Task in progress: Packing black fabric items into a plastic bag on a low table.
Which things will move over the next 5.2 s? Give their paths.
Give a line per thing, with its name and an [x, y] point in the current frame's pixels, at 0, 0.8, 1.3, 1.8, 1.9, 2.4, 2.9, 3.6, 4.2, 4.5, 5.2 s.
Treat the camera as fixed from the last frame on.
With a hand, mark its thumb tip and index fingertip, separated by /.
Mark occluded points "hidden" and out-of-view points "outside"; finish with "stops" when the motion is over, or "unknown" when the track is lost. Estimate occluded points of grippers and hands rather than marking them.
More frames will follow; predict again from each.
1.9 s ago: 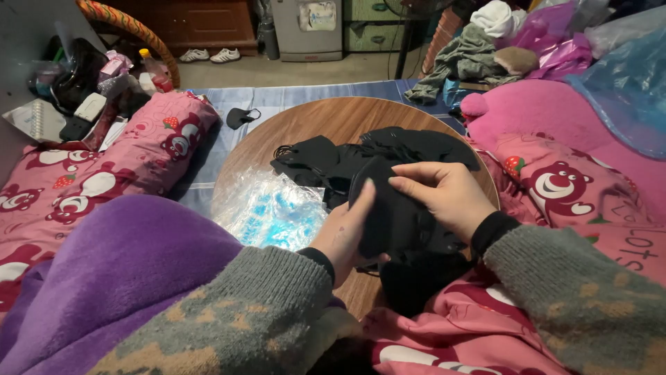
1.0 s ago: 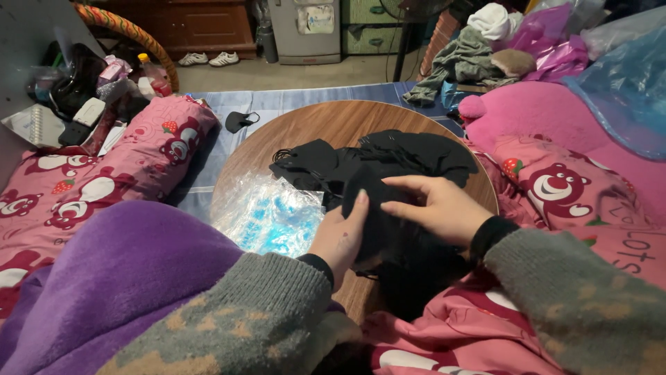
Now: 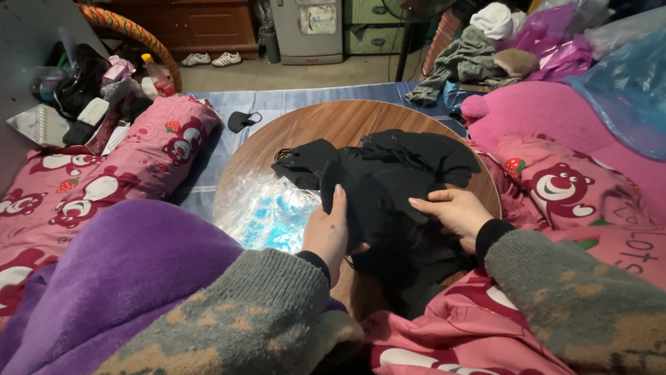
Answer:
stack of black face masks: [346, 200] [355, 208] [352, 209] [367, 209] [368, 208] [371, 215] [341, 195] [338, 199] [343, 202] [345, 204] [356, 205]
black face mask: [425, 214] [420, 150] [377, 201] [376, 207] [376, 207] hidden hidden hidden hidden hidden hidden
black face mask: hidden hidden hidden hidden hidden hidden hidden [430, 221] [429, 211] [431, 209] [394, 205]
left hand: [339, 183]/[350, 206] [345, 187]/[352, 207] [336, 159]/[365, 194] [380, 187]/[380, 204] [381, 191]/[379, 206] [380, 195]/[378, 212] [347, 180]/[351, 197] [335, 184]/[339, 200] [346, 190]/[351, 209] [348, 188]/[350, 206] [365, 182]/[380, 208]
right hand: [410, 204]/[427, 200] [444, 148]/[456, 145] [395, 191]/[395, 173] [391, 195]/[390, 178] [391, 196]/[390, 180] [389, 194]/[378, 184] [408, 197]/[410, 183] [415, 228]/[439, 201] [428, 201]/[449, 185] [436, 187]/[451, 181] [394, 184]/[401, 178]

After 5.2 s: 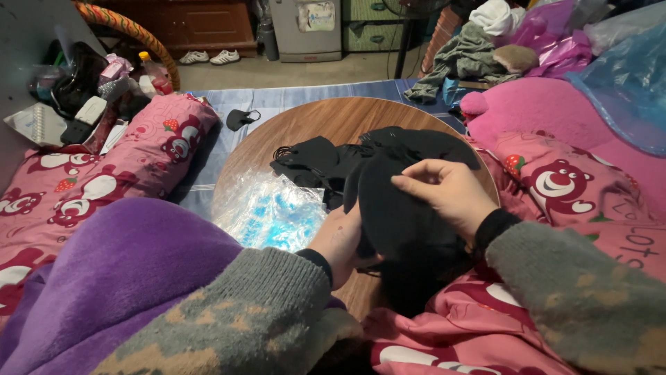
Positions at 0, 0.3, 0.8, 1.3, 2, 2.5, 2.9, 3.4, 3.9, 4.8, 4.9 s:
stack of black face masks: [355, 203] [360, 212] [376, 214] [376, 213] [347, 194] [340, 192] [344, 195] [348, 197] [357, 203] [365, 213] [373, 211]
black face mask: [393, 203] [386, 207] [381, 212] hidden hidden hidden hidden hidden hidden hidden hidden
black face mask: hidden hidden hidden hidden hidden [427, 222] [424, 215] [428, 213] [430, 172] [387, 206] [385, 208]
left hand: [365, 180]/[379, 207] [343, 157]/[380, 198] [385, 198]/[387, 215] [399, 211]/[390, 227] [362, 158]/[352, 194] [337, 169]/[345, 192] [346, 172]/[350, 195] [349, 171]/[354, 197] [355, 172]/[363, 199] [354, 154]/[388, 191] [382, 175]/[394, 200]
right hand: [393, 182]/[400, 176] [391, 183]/[398, 180] [385, 184]/[393, 167] [373, 193]/[375, 152] [404, 201]/[401, 182] [417, 221]/[441, 193] [420, 222]/[434, 201] [428, 193]/[436, 190] [443, 143]/[451, 145] [384, 184]/[389, 181] [383, 185]/[389, 182]

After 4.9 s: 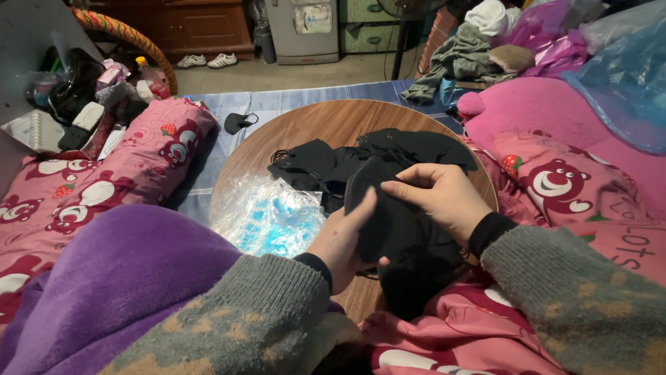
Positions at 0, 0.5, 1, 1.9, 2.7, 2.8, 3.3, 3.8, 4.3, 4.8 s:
stack of black face masks: [370, 214] [373, 217] [377, 221] [343, 197] [347, 204] [348, 204] [362, 212] [361, 215] [373, 213] [376, 216]
black face mask: hidden hidden hidden [421, 217] [423, 206] [424, 197] [422, 154] [383, 210] [380, 212] hidden
left hand: [378, 178]/[392, 202] [390, 194]/[387, 211] [399, 215]/[393, 233] [341, 175]/[347, 197] [349, 176]/[351, 200] [348, 175]/[351, 200] [359, 182]/[363, 210] [329, 159]/[371, 190] [385, 198]/[387, 211] [396, 210]/[387, 226]
right hand: [380, 187]/[387, 184] [380, 188]/[377, 174] [369, 199]/[359, 183] [403, 209]/[407, 184] [425, 185]/[434, 175] [431, 171]/[441, 164] [448, 125]/[444, 129] [381, 185]/[388, 183] [380, 188]/[392, 164] [374, 188]/[372, 154]

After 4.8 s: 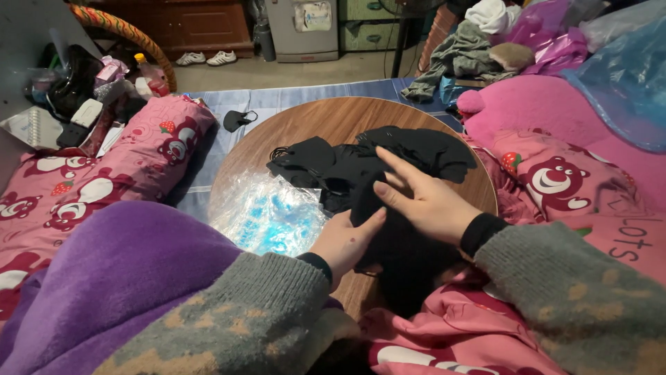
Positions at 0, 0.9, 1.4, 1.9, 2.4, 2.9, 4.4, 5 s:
stack of black face masks: [375, 214] [346, 191] [334, 186] [335, 190] [336, 194] [346, 200] [373, 213] [344, 194]
black face mask: hidden hidden [417, 225] [416, 222] [417, 206] [423, 179] hidden hidden
left hand: [394, 207]/[385, 224] [354, 162]/[354, 185] [333, 163]/[332, 181] [332, 167]/[329, 185] [342, 172]/[344, 190] [349, 174]/[344, 202] [389, 196]/[386, 213] [357, 170]/[351, 188]
right hand: [372, 186]/[371, 151] [398, 197]/[396, 178] [400, 227]/[413, 190] [411, 222]/[423, 208] [428, 179]/[429, 175] [436, 140]/[425, 148] [383, 180]/[372, 172] [399, 199]/[399, 181]

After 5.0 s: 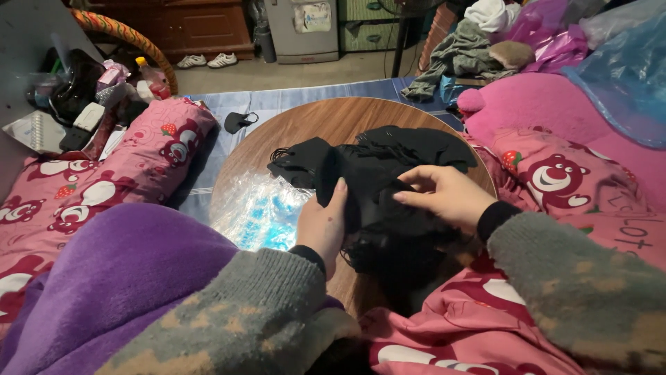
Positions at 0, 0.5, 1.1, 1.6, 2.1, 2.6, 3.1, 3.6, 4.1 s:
stack of black face masks: [343, 194] [331, 195] [335, 198] [349, 204] [361, 212] [375, 211] [365, 200] [386, 209] [403, 197]
black face mask: hidden [412, 213] [418, 192] [415, 165] [383, 205] [380, 210] hidden hidden hidden
left hand: [356, 170]/[350, 188] [338, 171]/[332, 193] [339, 176]/[337, 197] [353, 180]/[352, 204] [339, 154]/[370, 194] [388, 198]/[388, 211] [377, 177]/[372, 197] [411, 206]/[397, 218] [328, 221]/[303, 237]
right hand: [398, 198]/[398, 181] [408, 223]/[419, 194] [433, 172]/[436, 174] [448, 126]/[447, 125] [396, 177]/[393, 174] [386, 175]/[375, 170] [395, 206]/[390, 174] [371, 196]/[371, 185] [393, 177]/[393, 180]

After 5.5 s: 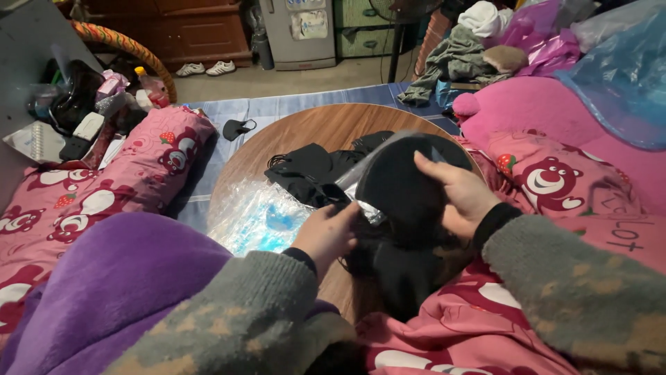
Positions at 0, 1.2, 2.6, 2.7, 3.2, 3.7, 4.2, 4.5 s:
stack of black face masks: [401, 191] [396, 213] [377, 212] [377, 211] [398, 203] [401, 206] [406, 215] [400, 217]
clear plastic bag: [369, 177] [358, 186] [368, 187] [372, 183] [369, 176] [343, 168] [356, 176] [371, 183]
left hand: [364, 200]/[338, 209] [323, 163]/[319, 166] [356, 173]/[365, 177] [357, 173]/[366, 176] [366, 180]/[370, 159] [374, 197]/[381, 173] [404, 217]/[410, 187] [386, 204]/[389, 176]
right hand: [411, 152]/[401, 158] [391, 188]/[391, 193] [381, 208]/[375, 199] [377, 205]/[381, 198] [389, 171]/[389, 183] [397, 166]/[382, 179] [397, 181]/[395, 179] [391, 183]/[388, 184]

